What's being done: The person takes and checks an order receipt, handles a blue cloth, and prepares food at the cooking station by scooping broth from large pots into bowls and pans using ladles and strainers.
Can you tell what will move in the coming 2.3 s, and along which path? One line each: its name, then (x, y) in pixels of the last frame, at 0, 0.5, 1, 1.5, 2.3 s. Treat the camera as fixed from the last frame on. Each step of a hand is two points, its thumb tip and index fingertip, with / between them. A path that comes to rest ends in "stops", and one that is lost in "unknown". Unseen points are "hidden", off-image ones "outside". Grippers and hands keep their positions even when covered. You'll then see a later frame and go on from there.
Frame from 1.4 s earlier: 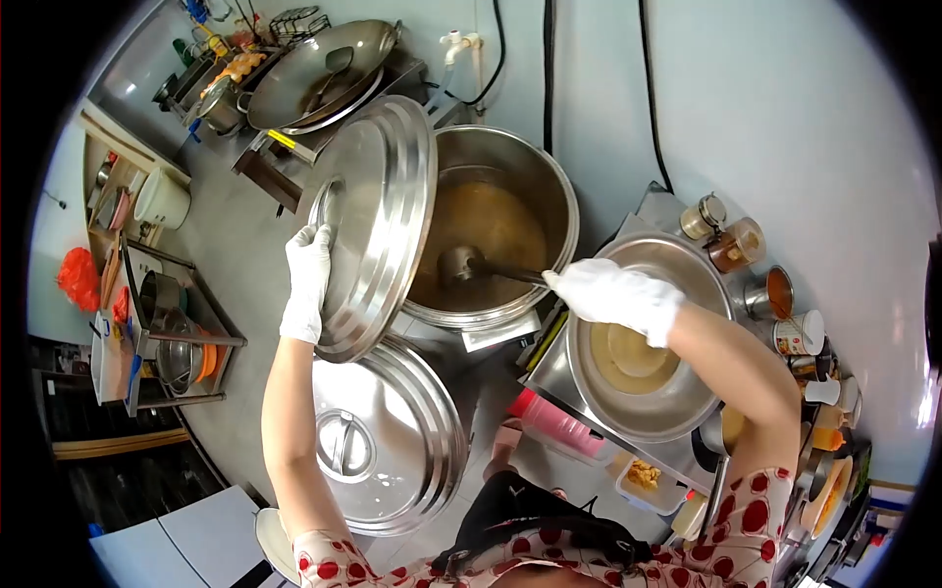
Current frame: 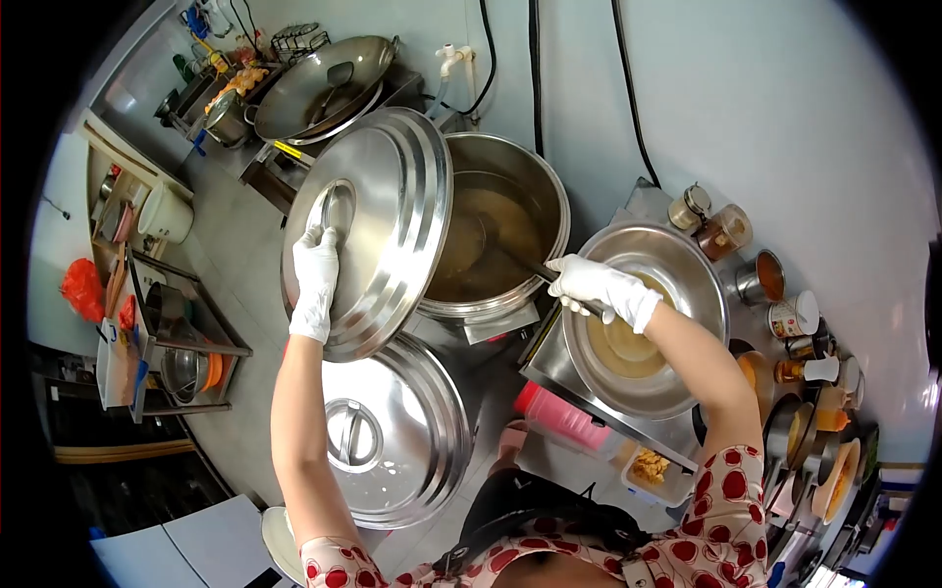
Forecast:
large round steel pot lid: (368, 234) (383, 225) (444, 218) (478, 222) hidden
long-handled steel ladle: (515, 257) (610, 271) (708, 338) (721, 364) outside
left hand: (332, 229)/(325, 226) (353, 219)/(346, 221) (430, 205)/(420, 210) (474, 208)/(460, 205) outside
right hand: (558, 291)/(552, 278) (622, 326)/(605, 293) (721, 501)/(712, 463) (708, 499)/(688, 473) outside

